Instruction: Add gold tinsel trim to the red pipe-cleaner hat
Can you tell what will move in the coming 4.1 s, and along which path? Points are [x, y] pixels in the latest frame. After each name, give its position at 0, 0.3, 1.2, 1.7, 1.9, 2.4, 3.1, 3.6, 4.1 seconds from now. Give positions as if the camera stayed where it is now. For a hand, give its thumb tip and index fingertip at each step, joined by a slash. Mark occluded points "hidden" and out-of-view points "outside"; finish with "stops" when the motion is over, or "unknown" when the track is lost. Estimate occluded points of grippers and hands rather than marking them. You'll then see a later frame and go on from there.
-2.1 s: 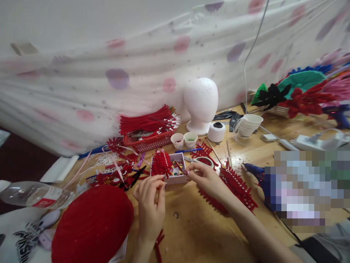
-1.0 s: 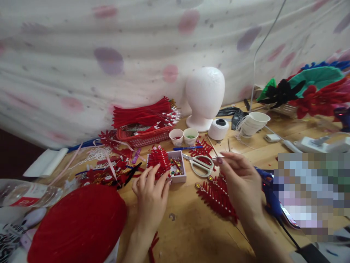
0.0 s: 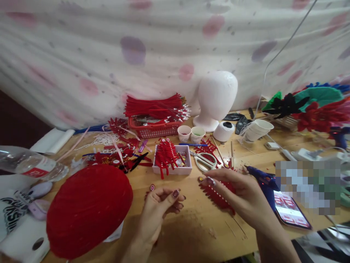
left hand: [180, 193]/[178, 195] [170, 200]/[169, 204] [167, 217]/[162, 228] [170, 213]/[167, 224] [166, 209]/[165, 218] [191, 226]/[194, 232] [158, 217]/[164, 212] [162, 206]/[169, 201] [169, 200]/[178, 197]
right hand: [211, 182]/[204, 178] [187, 184]/[174, 168] [171, 166]/[174, 179] [172, 169]/[173, 177] [178, 166]/[180, 174] [188, 214]/[189, 223] [173, 157]/[178, 163] [183, 148]/[181, 150] [184, 151]/[182, 150]

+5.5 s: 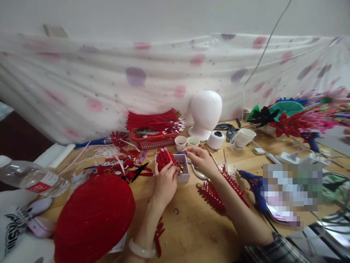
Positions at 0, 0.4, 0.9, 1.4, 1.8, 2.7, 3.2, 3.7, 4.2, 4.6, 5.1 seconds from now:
red beaded pipe-cleaner leaf: [212, 197] [212, 197] [212, 197] [212, 197] [212, 197] [212, 197] [217, 199] [185, 212] [188, 211] [177, 205] [175, 207]
red beaded pipe-cleaner leaf: [227, 193] [227, 193] [227, 193] [227, 193] [227, 193] [227, 193] [227, 193] [224, 192] [224, 193] [207, 194] [199, 206]
left hand: [174, 172]/[181, 172] [177, 191]/[181, 189] [176, 210]/[183, 205] [171, 210]/[181, 200] [174, 208]/[180, 197] [173, 230]/[177, 214] [186, 219]/[190, 214] [186, 188]/[186, 189] [184, 181]/[194, 192] [185, 187]/[181, 186] [182, 188]/[174, 187]
right hand: [184, 152]/[182, 154] [188, 182]/[188, 188] [184, 201]/[189, 216] [178, 198]/[182, 208] [186, 193]/[189, 205] unknown

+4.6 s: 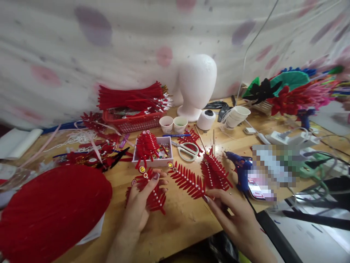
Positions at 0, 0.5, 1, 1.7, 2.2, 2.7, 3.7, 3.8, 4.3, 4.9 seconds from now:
red beaded pipe-cleaner leaf: [153, 194] [152, 195] [154, 199] [149, 201] [160, 210] [164, 211] [122, 167] [126, 156] [150, 148] [150, 148]
red beaded pipe-cleaner leaf: [188, 180] [177, 194] [177, 195] [176, 195] [190, 221] [197, 220] [158, 173] [157, 159] [165, 146] [165, 146]
left hand: [161, 176]/[160, 173] [160, 176]/[153, 173] [163, 179]/[156, 176] [155, 179]/[149, 176] [173, 189]/[168, 184] [178, 193]/[172, 183] [141, 149]/[136, 140] [140, 139]/[137, 130] [164, 128]/[157, 129] [198, 162]/[198, 156]
right hand: [208, 198]/[204, 199] [196, 206]/[194, 205] [176, 201]/[187, 201] [210, 167]/[208, 183] [168, 206]/[181, 209] [181, 189]/[196, 204] [184, 189]/[191, 203] [182, 191]/[190, 205] [204, 189]/[212, 203] [246, 204]/[252, 222]

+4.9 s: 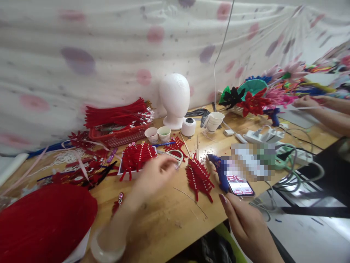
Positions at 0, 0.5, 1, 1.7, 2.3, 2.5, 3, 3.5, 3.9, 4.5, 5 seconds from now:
red beaded pipe-cleaner leaf: [198, 175] [198, 175] [198, 174] [153, 184] [152, 180] [155, 180] [154, 191] [159, 188] [165, 175] [161, 162] [160, 164]
left hand: [175, 166]/[177, 161] [162, 170]/[169, 174] [195, 171]/[195, 177] [163, 190]/[159, 216] [118, 211]/[131, 229] [115, 204]/[127, 233] [148, 186]/[147, 181] [110, 159]/[116, 166] [93, 164]/[90, 177] [163, 176]/[164, 185] [120, 170]/[130, 188]
right hand: [220, 199]/[227, 216] [212, 187]/[212, 182] [205, 184]/[206, 190] [160, 201]/[163, 215] [161, 190]/[168, 204] [163, 190]/[170, 203] [164, 199]/[173, 210] [169, 199]/[177, 210] [176, 185]/[179, 202] [171, 190]/[180, 195] [167, 186]/[178, 193]

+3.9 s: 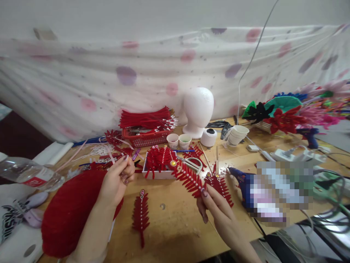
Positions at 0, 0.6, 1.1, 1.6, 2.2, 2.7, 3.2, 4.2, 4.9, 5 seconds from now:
red beaded pipe-cleaner leaf: [189, 179] [187, 166] [186, 167] [182, 174] [180, 170] [185, 170] [178, 171] [170, 159] stops
left hand: [134, 157]/[128, 168] [188, 179]/[187, 189] [156, 166]/[162, 183] [180, 178]/[180, 180] [163, 169]/[164, 176] [160, 171]/[156, 170] [174, 171]/[172, 176] [138, 169]/[138, 166] [149, 173]/[148, 173] [156, 174]/[156, 174]
right hand: [202, 190]/[202, 208] [198, 193]/[205, 200] [194, 188]/[201, 199] [185, 190]/[190, 203] [185, 189]/[189, 204] [191, 190]/[200, 205] [185, 191]/[188, 209] [184, 157]/[185, 169] [225, 201]/[228, 202] [224, 201]/[227, 197]

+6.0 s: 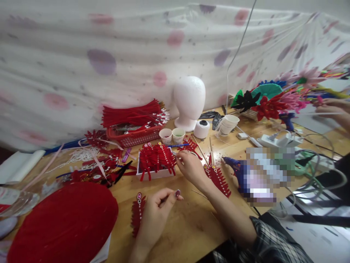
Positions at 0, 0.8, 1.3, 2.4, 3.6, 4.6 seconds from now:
left hand: [178, 192]/[181, 201] [175, 191]/[179, 204] [173, 180]/[175, 180] [197, 177]/[195, 203] [172, 184]/[170, 204] [171, 185]/[171, 198]
right hand: [177, 158]/[173, 162] [175, 138]/[176, 143] [195, 134]/[197, 136] [201, 179]/[200, 188] [167, 145]/[166, 149] [183, 136]/[186, 138]

